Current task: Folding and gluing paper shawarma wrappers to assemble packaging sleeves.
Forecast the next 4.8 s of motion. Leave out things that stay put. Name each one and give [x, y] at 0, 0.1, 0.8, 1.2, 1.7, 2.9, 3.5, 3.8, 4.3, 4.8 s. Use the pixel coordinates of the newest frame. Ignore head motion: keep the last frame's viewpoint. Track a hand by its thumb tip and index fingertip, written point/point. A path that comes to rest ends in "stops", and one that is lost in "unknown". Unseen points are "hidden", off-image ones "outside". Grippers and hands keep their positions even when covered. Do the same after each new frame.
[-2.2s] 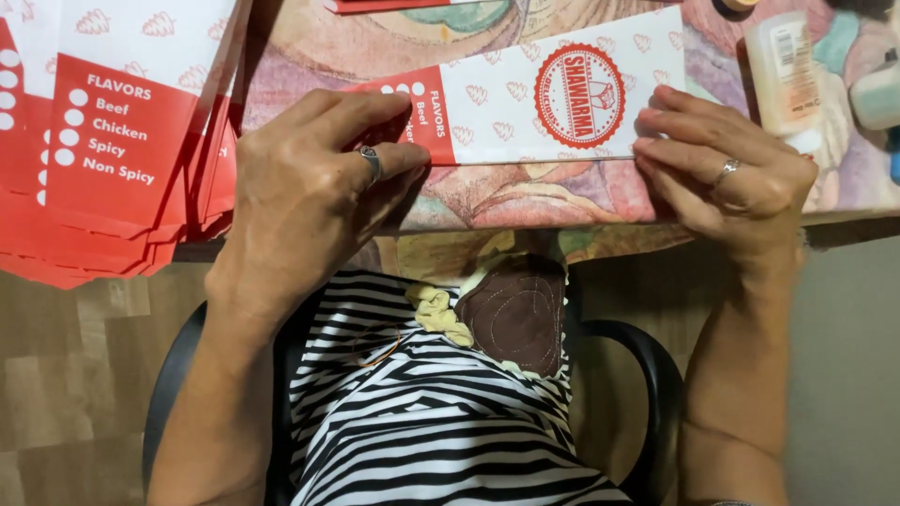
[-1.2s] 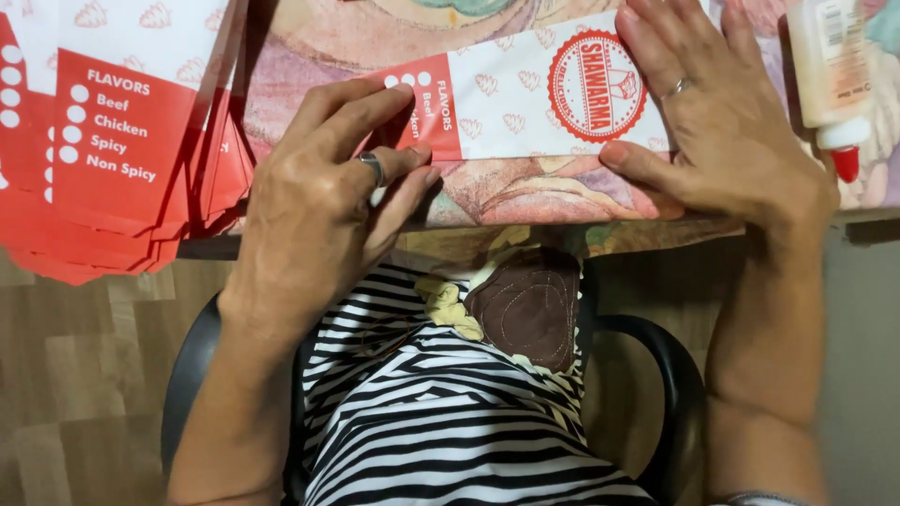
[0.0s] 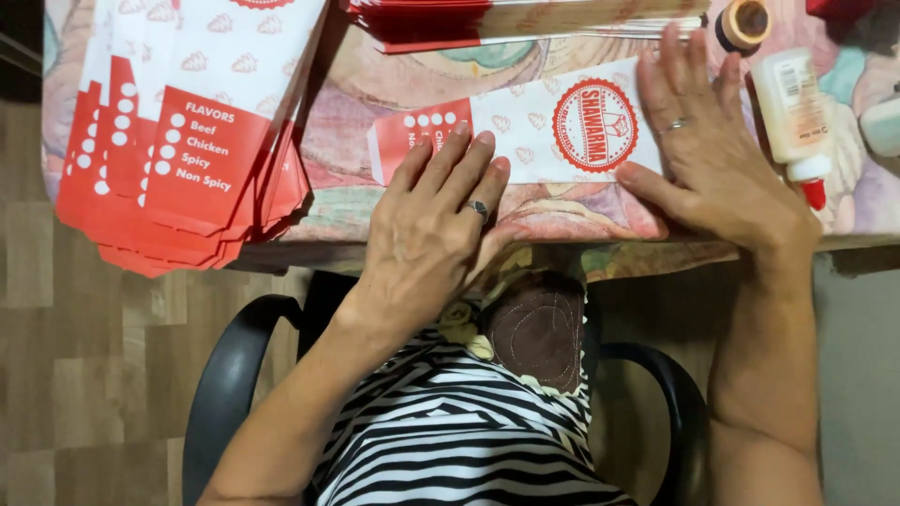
red and white shawarma wrapper: [236, 59] [236, 59] [210, 29] [531, 125] [535, 120] [545, 120] [526, 85] [524, 89] [539, 127] [536, 124]
glue bottle with red tip: [795, 118] [795, 118] [795, 118] [795, 118] [885, 125] [800, 155] [520, 135] [566, 109] [776, 116] [777, 106]
left hand: [526, 223]/[500, 162] [531, 230]/[497, 165] [125, 48]/outside [342, 136]/[355, 82] [462, 154]/[447, 139] [439, 104]/[428, 118] [423, 80]/[409, 113] [431, 103]/[432, 118] [462, 169]/[452, 166] [458, 168]/[453, 158]
right hand: [619, 169]/[644, 52] [655, 162]/[665, 50] unknown

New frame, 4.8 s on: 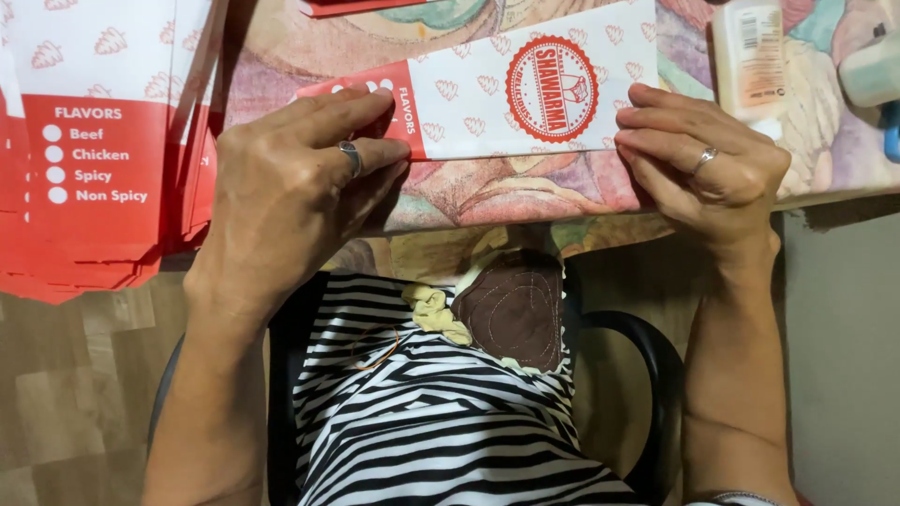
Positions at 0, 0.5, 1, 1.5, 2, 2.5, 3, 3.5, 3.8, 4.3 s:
red and white shawarma wrapper: [495, 98] [494, 97] [486, 101] [491, 98] [486, 99] [490, 102] [488, 117] hidden hidden hidden
red and white shawarma wrapper: [101, 37] [101, 37] [101, 37] [101, 37] [101, 37] [101, 37] [101, 37] [140, 53] [498, 100] [504, 99]
glue bottle with red tip: [752, 67] [752, 67] [752, 67] [752, 67] [752, 67] [752, 67] [752, 67] [752, 67] [752, 67] [837, 66]
left hand: [409, 156]/[403, 144] [401, 152]/[391, 149] [439, 141]/[391, 149] [382, 138]/[328, 57] [372, 149]/[305, 58] [370, 151]/[303, 54] [475, 215]/[481, 122] [49, 56]/outside [86, 61]/[43, 23] [428, 156]/[412, 117]
right hand: [619, 142]/[624, 134] [604, 94]/[607, 82] [560, 140]/[571, 7] [561, 137]/[574, 4] [525, 179]/[555, 22] [517, 254]/[552, 92] [692, 41]/outside unknown

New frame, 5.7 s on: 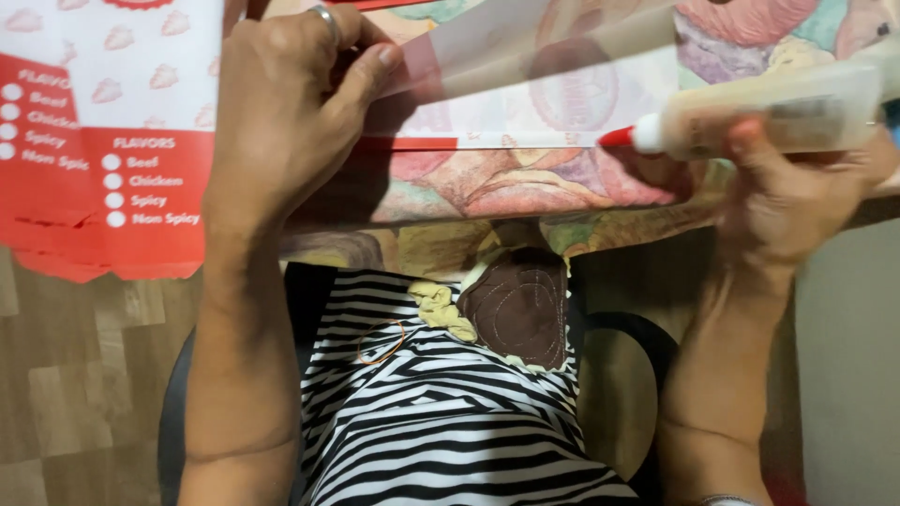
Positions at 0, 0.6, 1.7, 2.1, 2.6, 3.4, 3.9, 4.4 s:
red and white shawarma wrapper: [513, 82] [512, 38] [518, 83] [520, 84] [524, 91] [525, 91] [508, 99] outside
red and white shawarma wrapper: [157, 63] [157, 63] [157, 63] [157, 63] [157, 63] [157, 63] [157, 63] [228, 33]
glue bottle with red tip: [759, 115] [483, 85] [769, 68] stops
left hand: [392, 48]/[381, 63] [387, 30]/[348, 60] [415, 135]/[418, 117] [418, 133]/[413, 115] [452, 123]/[392, 136] [385, 135]/[411, 46] [516, 207]/[495, 126] [133, 33]/outside
right hand: [741, 127]/[824, 81] [456, 107]/[505, 83] [617, 125]/[627, 116] [619, 109]/[627, 113] [570, 133]/[589, 16] [592, 123]/outside [691, 116]/outside outside

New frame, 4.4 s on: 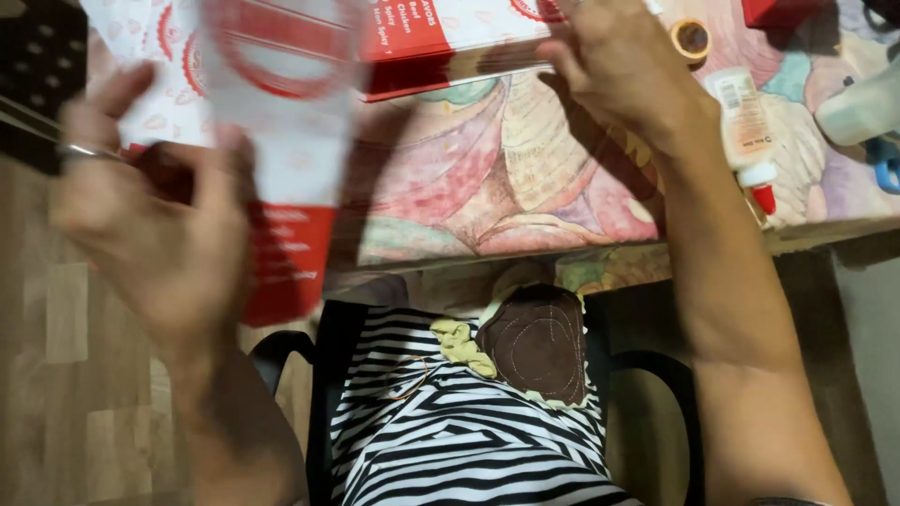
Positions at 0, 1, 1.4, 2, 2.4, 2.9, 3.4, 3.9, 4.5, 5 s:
red and white shawarma wrapper: [288, 124] [506, 159] [505, 152] [506, 150] [500, 145] [490, 124] [497, 165] stops
glue bottle with red tip: [742, 129] [810, 113] [710, 157] [787, 164] [701, 160] [475, 173] [761, 117] [729, 117] stops
left hand: [228, 133]/[164, 79] [440, 198]/[436, 185] [414, 155]/[403, 157] [407, 150]/[401, 160] [404, 143]/[398, 153] [399, 136]/[399, 150] [443, 212]/[427, 205] [439, 211]/[437, 201] [439, 203]/[428, 198] [541, 209]/[538, 137]
right hand: [546, 49]/[550, 15] [773, 136]/[816, 88] [701, 174]/[775, 135] [785, 166]/[823, 129] [700, 172]/[750, 140] [468, 190]/[499, 155] [793, 94]/[775, 105] [634, 174]/[635, 168] [499, 175]/[491, 122] [559, 192]/[574, 90]

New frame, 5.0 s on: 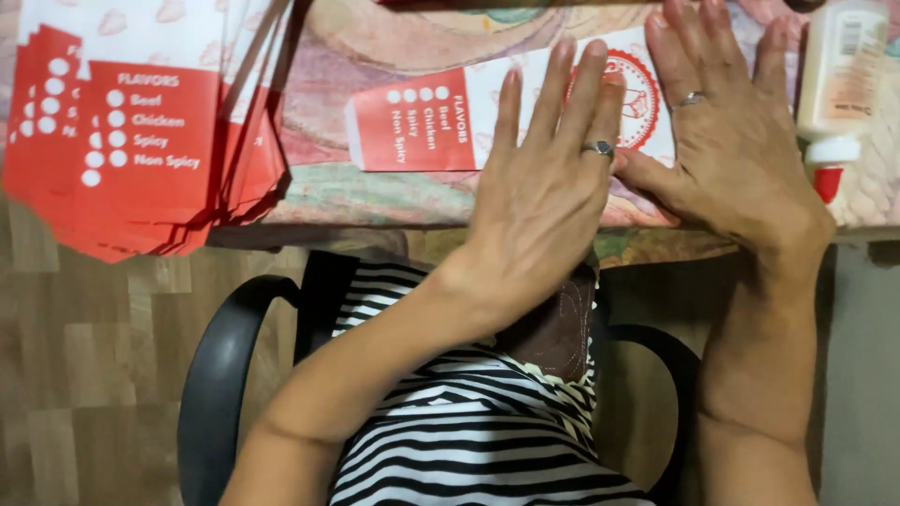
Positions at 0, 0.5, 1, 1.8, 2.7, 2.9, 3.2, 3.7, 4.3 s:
red and white shawarma wrapper: [548, 110] [553, 114] outside hidden hidden hidden hidden hidden hidden
red and white shawarma wrapper: [157, 22] [157, 22] [494, 115] [566, 106] [571, 96] [571, 93] [572, 87] [569, 60] [579, 100]
glue bottle with red tip: [841, 87] [841, 87] [841, 87] [848, 85] [822, 136] outside outside [625, 112] [884, 59]
left hand: [582, 174]/[595, 81] [549, 196]/[404, 54] [364, 142]/[348, 155] [487, 184]/[475, 138] [460, 96]/[437, 103] [465, 89]/[438, 104] [459, 82]/[440, 93] [444, 69]/[405, 92] [490, 118]/[461, 121]
right hand: [608, 155]/[654, 20] [605, 173]/[669, 5] outside [812, 115]/outside [823, 141]/[878, 109] outside outside [612, 134]/[657, 104] outside

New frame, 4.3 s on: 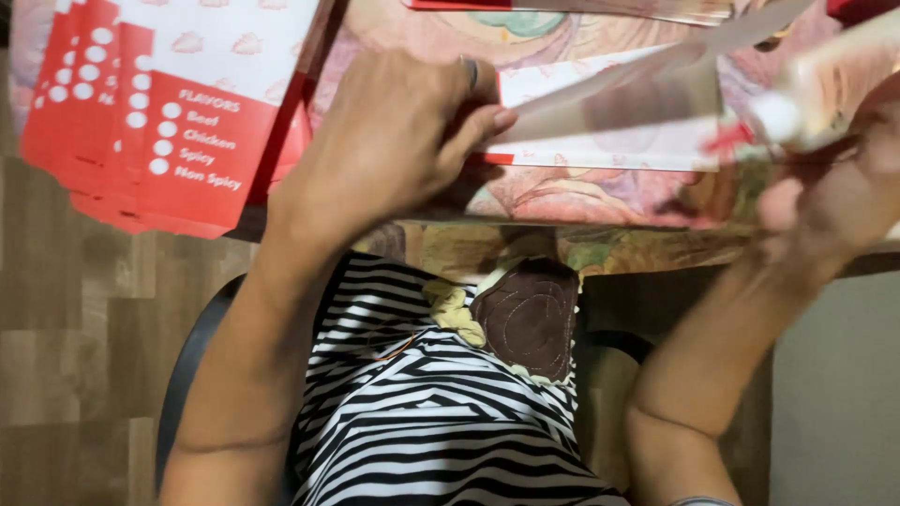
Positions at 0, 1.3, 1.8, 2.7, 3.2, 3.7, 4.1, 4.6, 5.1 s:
red and white shawarma wrapper: [584, 107] [564, 114] [562, 117] outside hidden hidden hidden hidden hidden
red and white shawarma wrapper: [232, 31] [232, 31] [232, 31] [569, 88] [565, 106] [568, 100] [576, 98] [578, 91] [579, 48]
glue bottle with red tip: [830, 87] [810, 112] [810, 112] [810, 112] [817, 117] [781, 131] [813, 146] [825, 150] [583, 95]
left hand: [508, 117]/[479, 119] [587, 168]/[576, 90] [566, 225]/[475, 71] [183, 7]/outside [494, 149]/[501, 114] [488, 64]/[473, 72] [489, 61]/[472, 75] [490, 51]/[471, 71] [482, 31]/[459, 71]
right hand: [874, 67]/[859, 43] [621, 134]/[669, 34] [637, 128]/[677, 26] [605, 127]/[613, 89] [787, 132]/[841, 96] [765, 147]/[822, 116] [808, 154]/[843, 138] [818, 159]/[881, 125] [568, 114]/[602, 98]

